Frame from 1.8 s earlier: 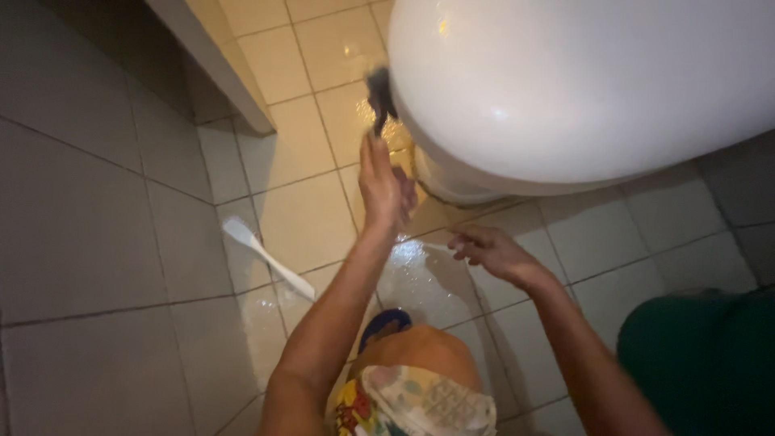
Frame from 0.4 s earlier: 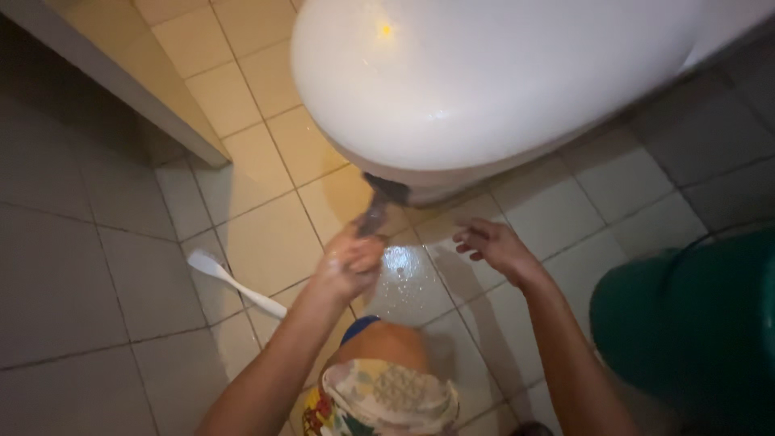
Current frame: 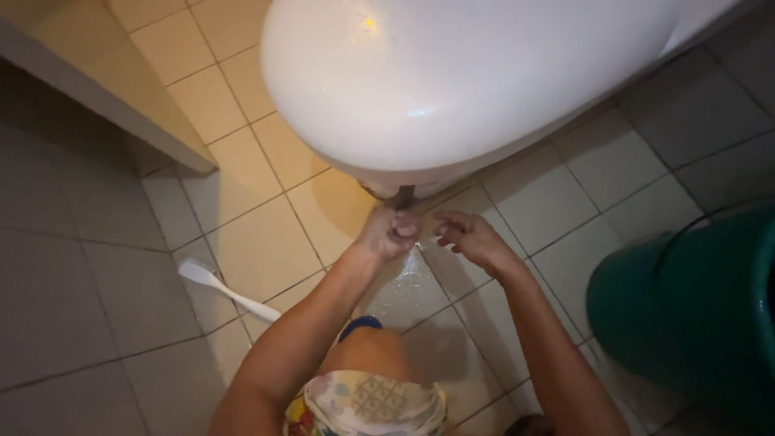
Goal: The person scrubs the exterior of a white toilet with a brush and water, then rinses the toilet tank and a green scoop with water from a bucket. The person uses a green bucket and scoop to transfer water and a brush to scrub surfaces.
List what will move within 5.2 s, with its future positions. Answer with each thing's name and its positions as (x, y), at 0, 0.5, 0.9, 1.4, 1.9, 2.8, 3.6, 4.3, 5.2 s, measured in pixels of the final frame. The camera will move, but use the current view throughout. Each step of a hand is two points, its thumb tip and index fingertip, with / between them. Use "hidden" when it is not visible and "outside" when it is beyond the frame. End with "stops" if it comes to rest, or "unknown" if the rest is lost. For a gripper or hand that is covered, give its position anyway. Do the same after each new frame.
grey T-shaped scrub brush: (402, 201) (327, 244) (397, 219) (435, 202) (349, 217) (442, 199) (390, 217) (399, 199) (375, 203)
left hand: (403, 199)/(407, 194) (331, 281)/(324, 272) (402, 262)/(386, 249) (424, 243)/(410, 219) (361, 241)/(364, 226) (446, 220)/(462, 203) (411, 229)/(401, 217) (420, 198)/(426, 189) (403, 202)/(404, 186)
right hand: (444, 231)/(437, 214) (450, 228)/(450, 213) (454, 231)/(451, 216) (454, 230)/(449, 219) (465, 236)/(461, 223) (460, 235)/(453, 221) (451, 226)/(448, 213) stops

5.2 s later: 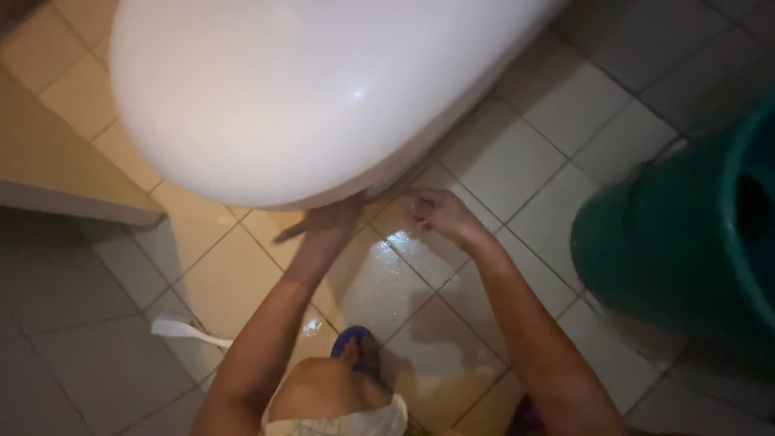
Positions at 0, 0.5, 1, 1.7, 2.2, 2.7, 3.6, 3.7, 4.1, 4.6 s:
grey T-shaped scrub brush: (333, 208) (351, 172) (356, 171) (372, 172) (394, 162) (393, 169) (342, 199) (323, 217) (331, 198) (336, 199)
left hand: (360, 198)/(358, 182) (352, 204)/(345, 180) (351, 200)/(333, 189) (368, 199)/(355, 187) (397, 185)/(387, 166) (383, 201)/(366, 193) (337, 222)/(321, 218) (327, 229)/(323, 244) (314, 197)/(341, 206) (339, 201)/(353, 213)
right hand: (413, 208)/(410, 193) (410, 217)/(405, 200) (416, 222)/(409, 201) (398, 214)/(384, 195) (402, 216)/(394, 200) (407, 210)/(396, 199) (405, 223)/(399, 206) (403, 226)/(397, 210) (393, 232)/(386, 228) (393, 247)/(392, 238)

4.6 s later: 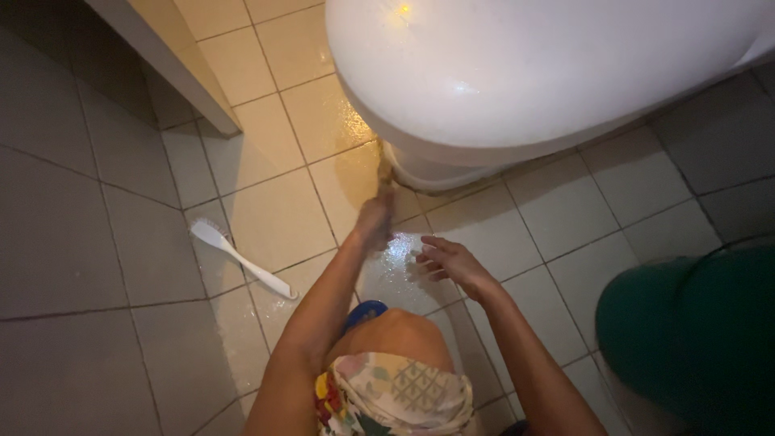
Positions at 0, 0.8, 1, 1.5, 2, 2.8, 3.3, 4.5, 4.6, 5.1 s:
grey T-shaped scrub brush: (385, 182) (381, 157) (392, 193) (400, 183) (416, 190) (392, 173) (415, 177) (378, 166) (381, 181) (386, 197)
left hand: (389, 184)/(393, 201) (379, 173)/(380, 161) (384, 191)/(403, 208) (393, 180)/(416, 189) (404, 180)/(418, 203) (382, 163)/(402, 165) (410, 163)/(426, 173) (375, 157)/(384, 174) (366, 176)/(380, 200) (381, 234)/(369, 215)
right hand: (427, 246)/(424, 239) (428, 258)/(424, 248) (433, 252)/(430, 239) (464, 227)/(461, 213) (465, 223)/(461, 209) (456, 216)/(452, 205) (455, 217)/(448, 204) (457, 212)/(447, 213) (457, 211)/(446, 213) (469, 210)/(459, 208)

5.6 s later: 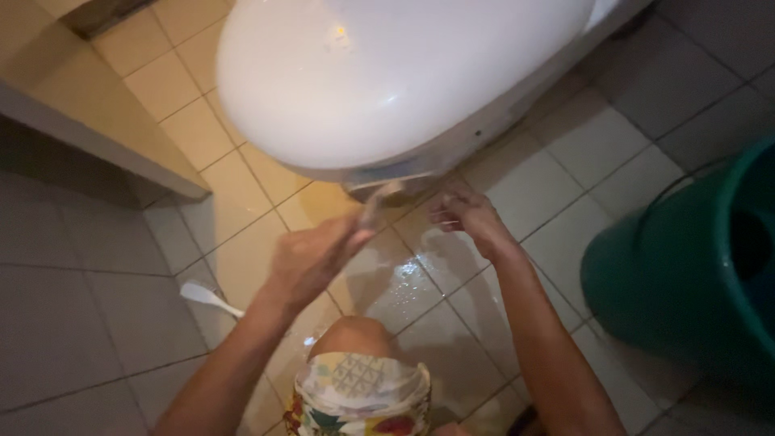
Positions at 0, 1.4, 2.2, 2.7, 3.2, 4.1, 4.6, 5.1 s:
grey T-shaped scrub brush: (377, 200) (426, 185) (446, 181) (461, 158) (398, 178) (390, 200) (261, 234) (329, 186)
left hand: (381, 234)/(370, 205) (408, 233)/(412, 191) (410, 222)/(428, 191) (440, 182)/(456, 153) (410, 174)/(416, 154) (369, 237)/(354, 222) (252, 250)/(275, 245) (313, 179)/(340, 180)
right hand: (447, 197)/(442, 191) (488, 178)/(484, 162) (490, 184)/(495, 163) (485, 183)/(496, 162) (465, 180)/(472, 160) (453, 171)/(448, 160) (405, 196)/(393, 191) (371, 202)/(367, 203)

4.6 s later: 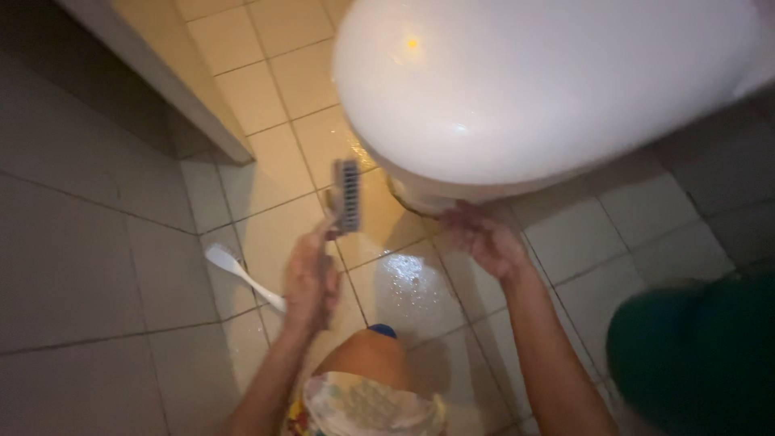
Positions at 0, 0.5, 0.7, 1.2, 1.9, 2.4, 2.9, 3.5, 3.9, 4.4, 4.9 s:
grey T-shaped scrub brush: (332, 220) (396, 182) (392, 186) (397, 206) (578, 247) (667, 149) (650, 144) (643, 140) (562, 153) (566, 141) (592, 141)
left hand: (321, 236)/(341, 235) (383, 171)/(407, 178) (385, 178)/(407, 181) (373, 208)/(396, 220) (575, 260)/(570, 242) (632, 168)/(656, 152) (625, 177)/(630, 155) (616, 179)/(620, 156) (551, 194)/(547, 171) (564, 158)/(564, 136) (589, 153)/(594, 145)
right hand: (473, 213)/(458, 203) (438, 211)/(428, 209) (445, 224)/(443, 228) (498, 216)/(495, 217) (717, 268)/(735, 234) outside outside outside outside outside (759, 268)/(771, 248)

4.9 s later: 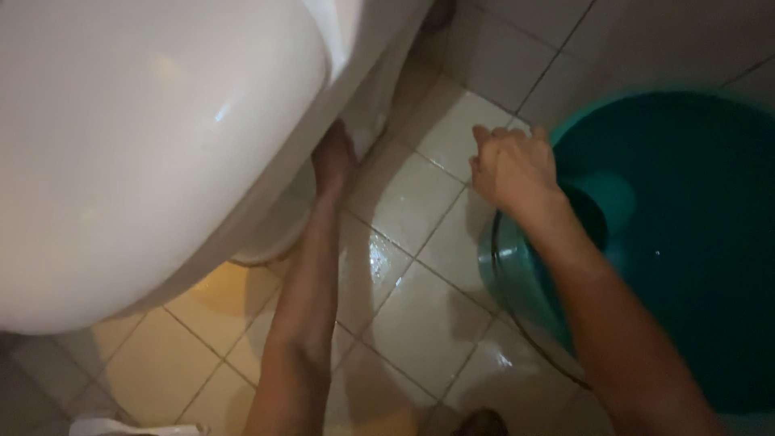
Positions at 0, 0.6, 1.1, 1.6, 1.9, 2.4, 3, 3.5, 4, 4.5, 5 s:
grey T-shaped scrub brush: (338, 126) (323, 208) (341, 173) (318, 191) (301, 200) (413, 85) outside outside outside (406, 3) outside
left hand: (343, 137)/(344, 126) (334, 198)/(328, 189) (350, 171)/(344, 162) (321, 187)/(318, 181) (302, 206)/(298, 195) (412, 123)/(392, 94) (448, 39)/(442, 18) outside outside (424, 45)/(401, 11) (442, 5)/outside
right hand: (477, 163)/(480, 138) (471, 166)/(473, 144) (451, 186)/(433, 155) (451, 192)/(438, 161) (454, 192)/(444, 162) (473, 140)/(480, 91) (477, 135)/(497, 72) (472, 136)/(494, 70) (476, 134)/(491, 60) (475, 137)/(488, 63) (480, 124)/(490, 54)

